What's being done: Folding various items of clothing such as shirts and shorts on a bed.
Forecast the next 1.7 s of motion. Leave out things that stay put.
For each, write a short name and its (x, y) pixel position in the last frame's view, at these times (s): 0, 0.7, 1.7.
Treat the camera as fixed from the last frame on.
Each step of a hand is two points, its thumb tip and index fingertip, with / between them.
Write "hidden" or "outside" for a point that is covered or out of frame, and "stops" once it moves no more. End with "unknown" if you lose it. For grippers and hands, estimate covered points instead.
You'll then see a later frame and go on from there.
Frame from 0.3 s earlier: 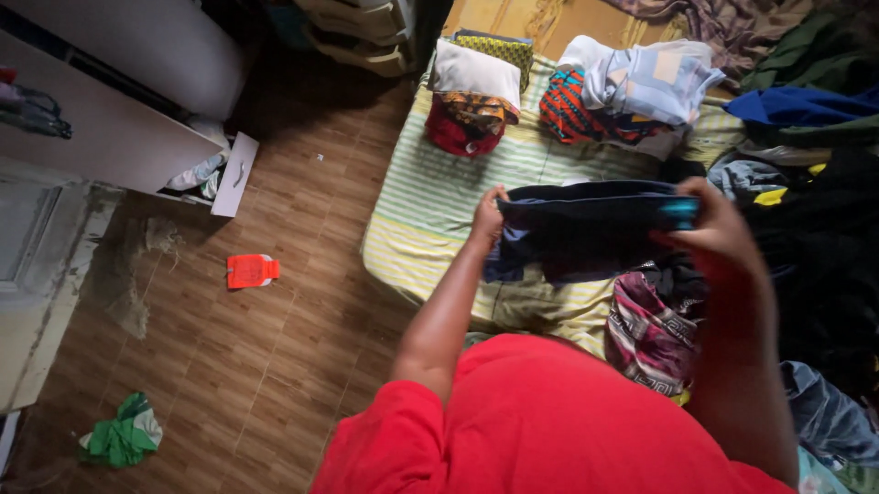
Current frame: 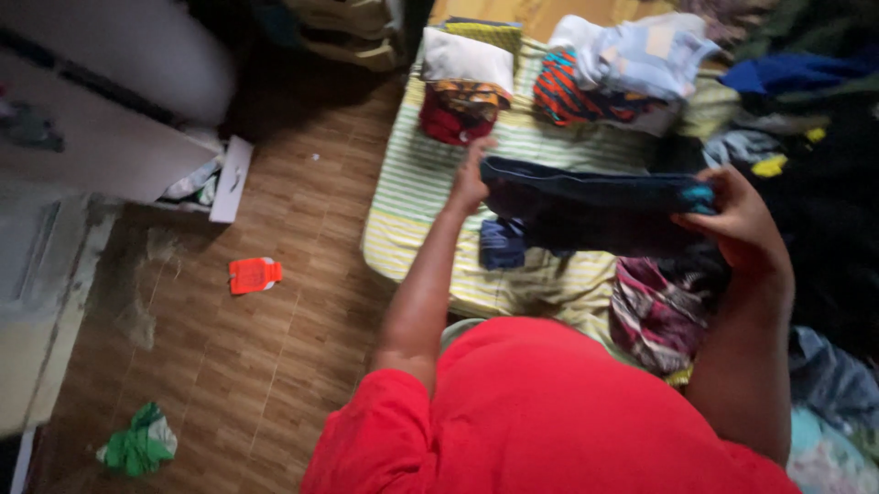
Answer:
navy shorts with teal waistband: (593, 210) (634, 191) (669, 172)
left hand: (504, 181)/(494, 160) (537, 146)/(542, 128) (498, 115)/(507, 102)
right hand: (681, 220)/(699, 190) (787, 179)/(806, 150) (851, 161)/(854, 132)

